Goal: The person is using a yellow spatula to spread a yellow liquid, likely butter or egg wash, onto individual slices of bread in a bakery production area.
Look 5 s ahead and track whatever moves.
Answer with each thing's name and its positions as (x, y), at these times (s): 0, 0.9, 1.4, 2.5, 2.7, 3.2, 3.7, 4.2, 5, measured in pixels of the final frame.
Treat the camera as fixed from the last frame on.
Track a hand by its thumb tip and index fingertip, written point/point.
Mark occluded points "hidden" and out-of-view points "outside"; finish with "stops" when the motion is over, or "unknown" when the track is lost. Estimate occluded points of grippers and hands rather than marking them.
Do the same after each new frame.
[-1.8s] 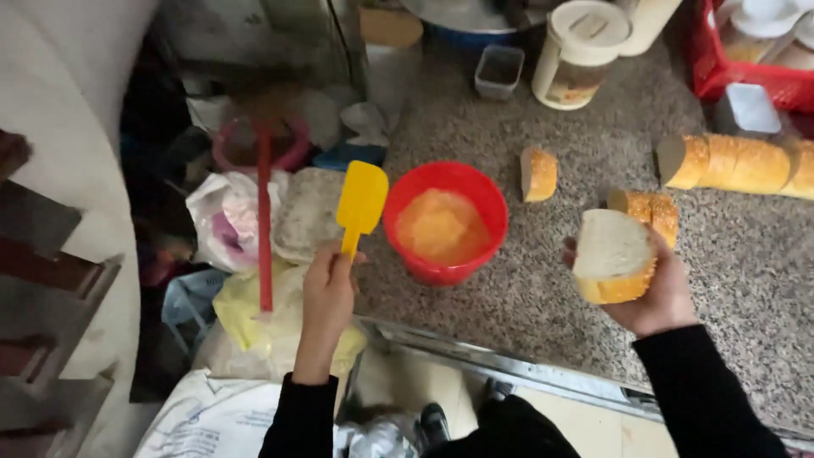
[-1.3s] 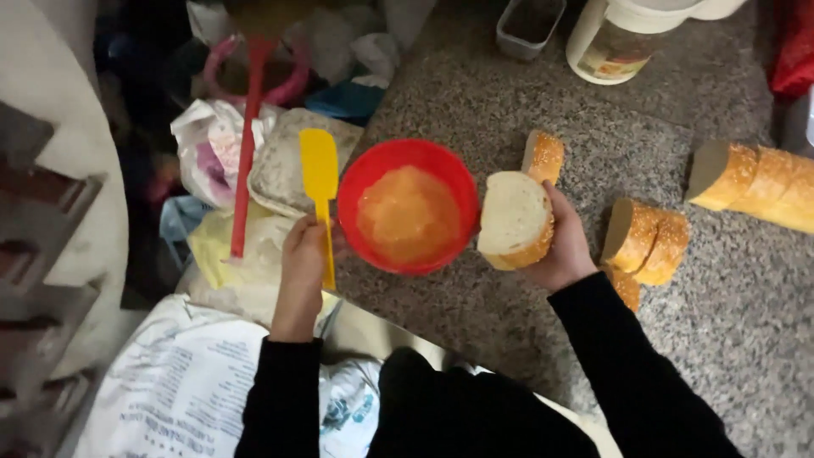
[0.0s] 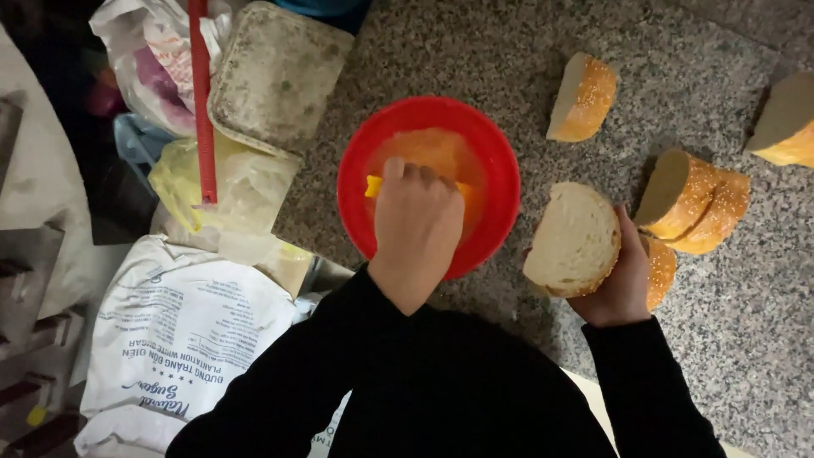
yellow spatula: (460, 193) (513, 167) (499, 212) (512, 190) (473, 145) (442, 207) (376, 174) (444, 198) (549, 241)
sesame bread slice: (574, 239) (572, 218) (597, 225) (580, 242) (593, 232) (605, 244) (588, 239) (580, 223) (572, 209)
left hand: (428, 194)/(431, 220) (490, 155)/(496, 151) (439, 195)/(486, 189) (511, 186)/(479, 178) (472, 141)/(437, 145) (419, 191)/(422, 208) (432, 200)/(433, 224) (430, 191)/(416, 189) (541, 231)/(517, 216)
right hand: (618, 210)/(571, 188) (637, 179)/(581, 164) (669, 188)/(599, 171) (652, 180)/(590, 167) (664, 180)/(605, 163) (668, 214)/(622, 192) (642, 214)/(586, 193) (645, 197)/(591, 178) (627, 168)/(562, 161)

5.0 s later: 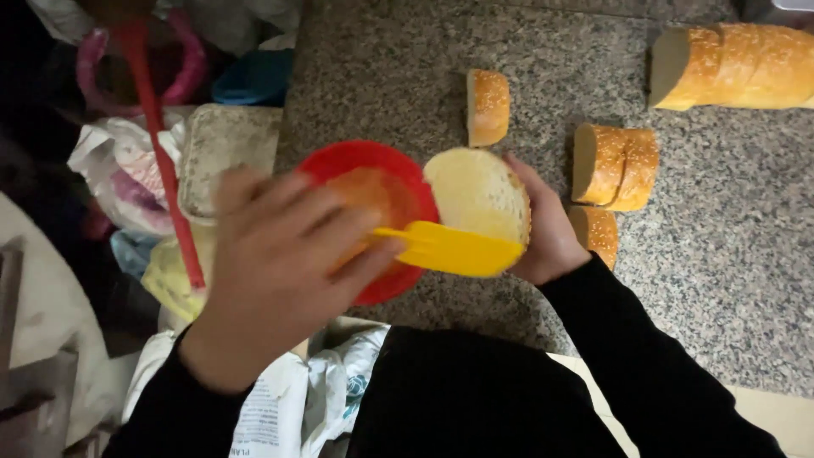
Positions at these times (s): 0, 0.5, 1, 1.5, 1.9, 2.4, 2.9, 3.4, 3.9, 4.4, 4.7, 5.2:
yellow spatula: (410, 240) (440, 184) (428, 242) (389, 182) (384, 223) (357, 213) (328, 230) (371, 236) (310, 215) (370, 231) (360, 228) (374, 230)
sesame bread slice: (478, 206) (481, 249) (497, 231) (509, 238) (523, 225) (498, 197) (480, 226) (493, 224) (498, 245) (498, 243) (495, 237) (494, 238)
left hand: (401, 234)/(375, 228) (443, 168)/(389, 170) (425, 231)/(401, 224) (376, 172)/(351, 183) (372, 215)/(362, 211) (347, 210)/(327, 229) (320, 229)/(300, 249) (358, 232)/(346, 239) (359, 227)/(372, 253) (360, 228)/(346, 242) (351, 229)/(335, 240) (364, 228)/(349, 242)
right hand: (506, 158)/(458, 168) (498, 185)/(461, 201) (523, 176)/(481, 189) (530, 177)/(488, 193) (557, 170)/(507, 175) (519, 182)/(533, 160) (470, 262)/(504, 203) (492, 219)/(528, 157) (529, 198)/(488, 203) (525, 200)/(485, 200) (527, 193)/(484, 196) (524, 192)/(487, 197)

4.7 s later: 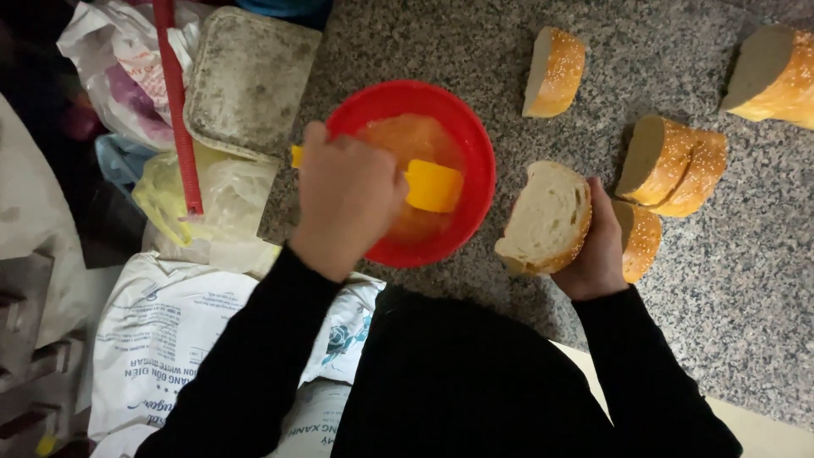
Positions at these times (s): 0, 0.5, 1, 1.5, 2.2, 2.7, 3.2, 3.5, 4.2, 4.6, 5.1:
yellow spatula: (411, 182) (423, 186) (432, 152) (454, 192) (444, 124) (402, 176) (361, 171) (436, 193) (473, 168) (462, 210) (553, 186)
sesame bread slice: (546, 219) (545, 219) (546, 204) (557, 194) (557, 220) (570, 220) (562, 230) (559, 225) (542, 180) (569, 184) (541, 249)
left hand: (402, 181)/(379, 190) (413, 183)/(393, 195) (415, 151)/(402, 146) (416, 182)/(435, 171) (437, 115)/(408, 132) (392, 173)/(378, 187) (405, 181)/(415, 213) (410, 184)/(408, 204) (461, 170)/(436, 167) (431, 187)/(431, 196) (551, 142)/(505, 153)
right hand: (598, 178)/(541, 172) (595, 176)/(545, 174) (603, 158)/(543, 149) (619, 148)/(560, 136) (607, 167)/(571, 172) (623, 174)/(570, 168) (607, 186)/(551, 179) (607, 184)/(542, 179) (601, 142)/(539, 128) (622, 144)/(560, 131) (564, 166)/(511, 178)

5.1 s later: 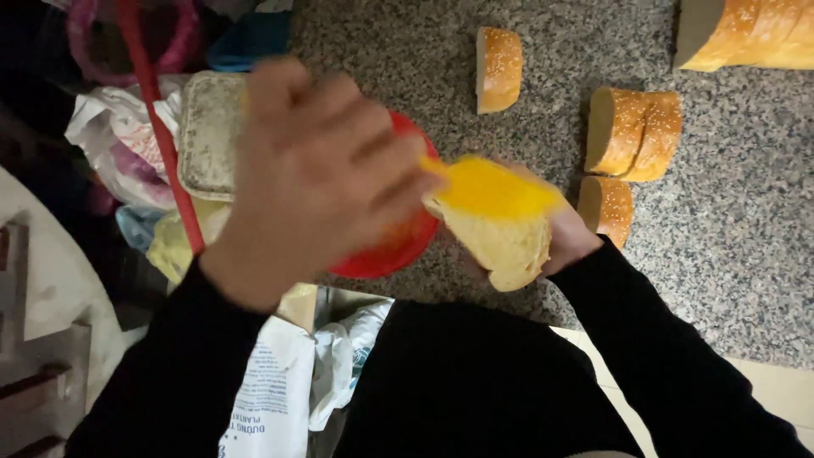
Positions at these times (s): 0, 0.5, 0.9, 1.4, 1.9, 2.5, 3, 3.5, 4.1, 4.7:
yellow spatula: (448, 178) (466, 173) (405, 196) (465, 201) (446, 219) (446, 220) (441, 200) (428, 174) (368, 176) (272, 217)
sesame bread slice: (500, 237) (508, 242) (547, 201) (563, 210) (705, 237) (641, 230) stops
sesame bread slice: (712, 33) (712, 33) (712, 33) (712, 33) (712, 33) (712, 33) (712, 33) (699, 3) outside (497, 178)
left hand: (435, 139)/(396, 157) (455, 163)/(437, 143) (399, 185)/(383, 175) (455, 186)/(425, 215) (434, 215)/(403, 235) (438, 222)/(413, 232) (430, 205)/(417, 197) (419, 187)/(406, 162) (354, 198)/(347, 170) (262, 230)/(274, 239)
right hand: (499, 155)/(457, 175) (524, 149)/(475, 170) (581, 136)/(518, 158) (594, 147)/(549, 151) (762, 204)/(731, 194) (666, 199)/(646, 196) (747, 107)/(750, 102) (673, 36)/(710, 30) outside (521, 128)/(473, 134)

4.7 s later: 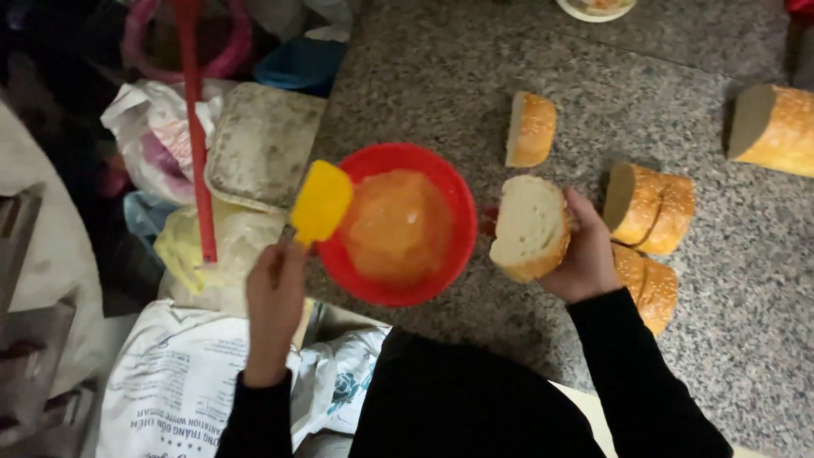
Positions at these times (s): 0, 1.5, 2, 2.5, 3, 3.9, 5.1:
yellow spatula: (309, 229) (401, 242) (387, 231) (396, 237) (458, 200) (449, 215) (410, 236)
sesame bread slice: (532, 228) (526, 259) (523, 241) (525, 250) (507, 241) (528, 265) (542, 251)
left hand: (299, 240)/(305, 250) (392, 240)/(379, 251) (374, 232)/(361, 240) (387, 235)/(377, 243) (429, 193)/(432, 193) (437, 202)/(420, 201) (394, 233)/(386, 245)
right hand: (562, 186)/(513, 184) (561, 220)/(521, 213) (567, 203)/(527, 197) (568, 211)/(520, 207) (551, 197)/(506, 197) (566, 208)/(521, 211) (575, 223)/(530, 209)

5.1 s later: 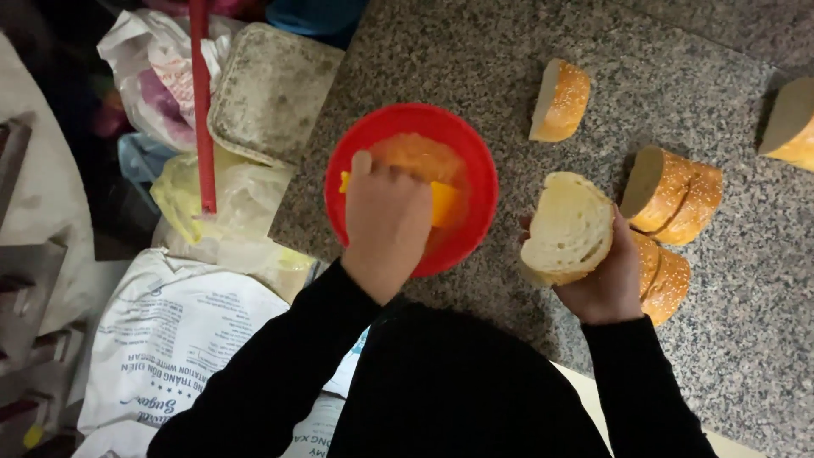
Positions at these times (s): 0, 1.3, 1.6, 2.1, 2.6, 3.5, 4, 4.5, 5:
yellow spatula: (434, 201) (488, 182) (458, 211) (553, 182) (553, 227) (540, 206) (485, 175) (420, 180) (399, 186)
sesame bread slice: (568, 229) (551, 192) (568, 195) (544, 252) (543, 262) (566, 271) (565, 252) (537, 203) (529, 205)
left hand: (418, 196)/(408, 208) (468, 165)/(463, 168) (416, 197)/(437, 197) (572, 157)/(517, 146) (550, 227)/(523, 193) (541, 196)/(493, 199) (489, 162)/(454, 160) (414, 174)/(382, 183) (394, 189)/(361, 191)
right hand: (608, 202)/(559, 185) (607, 162)/(560, 147) (612, 164)/(558, 152) (542, 191)/(512, 187) (554, 224)/(539, 198) (593, 204)/(530, 207) (601, 196)/(551, 202) (521, 233)/(589, 192) (502, 229)/(559, 168)

